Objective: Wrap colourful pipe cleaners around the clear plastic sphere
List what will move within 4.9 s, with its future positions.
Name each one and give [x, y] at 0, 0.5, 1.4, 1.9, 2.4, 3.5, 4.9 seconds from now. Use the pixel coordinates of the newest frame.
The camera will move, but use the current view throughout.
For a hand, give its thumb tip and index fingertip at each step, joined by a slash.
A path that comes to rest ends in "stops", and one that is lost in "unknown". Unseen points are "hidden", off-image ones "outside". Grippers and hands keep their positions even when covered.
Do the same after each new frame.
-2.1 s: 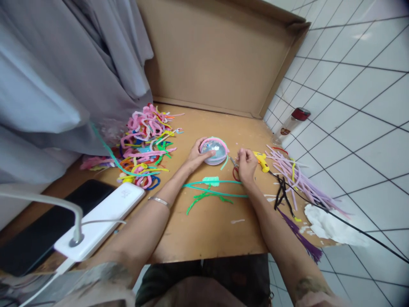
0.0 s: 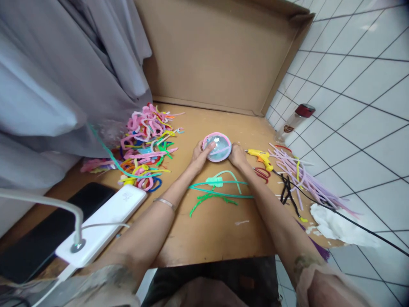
right hand: [230, 152]/[229, 151] [231, 156]/[228, 156] [221, 163]/[224, 141] [222, 161]/[227, 142] unknown

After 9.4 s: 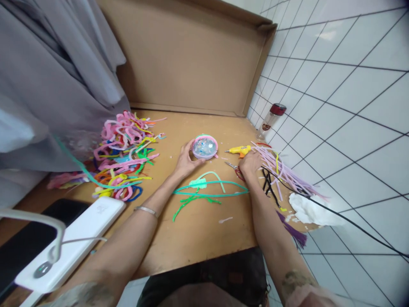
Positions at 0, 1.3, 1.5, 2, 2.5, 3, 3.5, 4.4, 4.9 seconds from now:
pink pipe cleaner bunch: hidden hidden hidden hidden hidden hidden [153, 143] [182, 159] [190, 163]
yellow glue gun: [242, 151] [250, 157] stops
left hand: [206, 160]/[196, 140] [204, 159]/[194, 140] [204, 160]/[194, 140] [204, 159]/[194, 139] [199, 160]/[195, 140] [190, 158]/[189, 141] [167, 150]/[168, 143] [193, 153]/[195, 144] [204, 161]/[209, 152]
right hand: [249, 156]/[249, 152] [233, 152]/[230, 156] [229, 151]/[228, 159] [223, 155]/[225, 160] [231, 150]/[227, 154] [225, 152]/[223, 158] [223, 153]/[221, 159] [216, 155]/[212, 154] [207, 158]/[205, 161]

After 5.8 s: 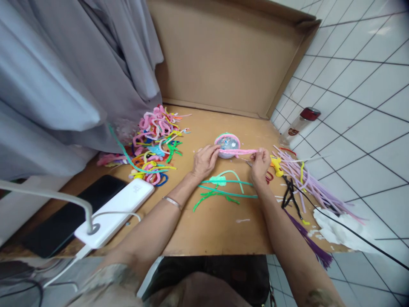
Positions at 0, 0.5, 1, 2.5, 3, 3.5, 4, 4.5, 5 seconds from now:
pink pipe cleaner bunch: [237, 153] [237, 152] [231, 150] [227, 149] [226, 148] [221, 147] stops
left hand: [218, 151]/[221, 148] [215, 149]/[216, 154] [210, 142]/[209, 144] [212, 139]/[210, 149] [212, 141]/[209, 145] [215, 144]/[215, 143] [217, 144]/[217, 140] [220, 146]/[217, 144] [217, 143]/[215, 143]
right hand: [261, 147]/[256, 155] [259, 146]/[254, 155] [253, 144]/[250, 153] [245, 147]/[245, 154] [239, 151]/[241, 151] [235, 154]/[238, 153] [233, 157]/[234, 155] [234, 160]/[233, 159] [236, 159]/[235, 158]

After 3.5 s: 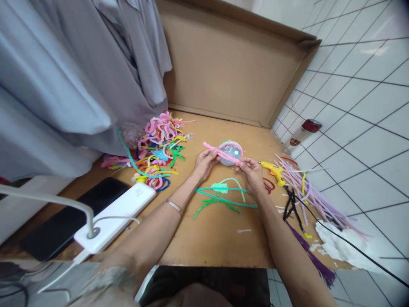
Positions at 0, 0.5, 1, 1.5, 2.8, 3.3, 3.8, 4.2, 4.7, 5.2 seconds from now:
pink pipe cleaner bunch: [224, 154] [221, 153] [222, 154] [222, 154] [235, 161] stops
left hand: [219, 151]/[218, 151] [220, 152]/[220, 147] [223, 154]/[220, 152] [220, 151]/[218, 150] [234, 167]/[232, 173] stops
right hand: [237, 162]/[240, 161] [235, 165]/[236, 163] [237, 168]/[235, 167] [238, 167]/[237, 165] [235, 166]/[230, 167] [239, 165]/[236, 168] [235, 165]/[234, 168] [234, 166]/[233, 167] [235, 168]/[237, 172] [235, 166]/[235, 171]

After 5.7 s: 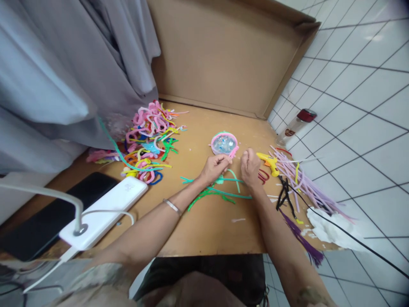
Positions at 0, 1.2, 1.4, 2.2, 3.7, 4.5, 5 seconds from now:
pink pipe cleaner bunch: [233, 153] [245, 157] [245, 159] [243, 159] [243, 164] [220, 154] [222, 150]
left hand: [231, 159]/[229, 166] [234, 163]/[232, 171] [236, 166]/[229, 175] [233, 164]/[228, 173] [230, 158]/[227, 168] [208, 144]/[207, 150] [204, 143]/[203, 148]
right hand: [248, 151]/[245, 158] [260, 145]/[258, 151] [258, 146]/[258, 152] [258, 146]/[259, 152] [242, 148]/[244, 143] [229, 160]/[230, 165] [237, 153]/[238, 155]

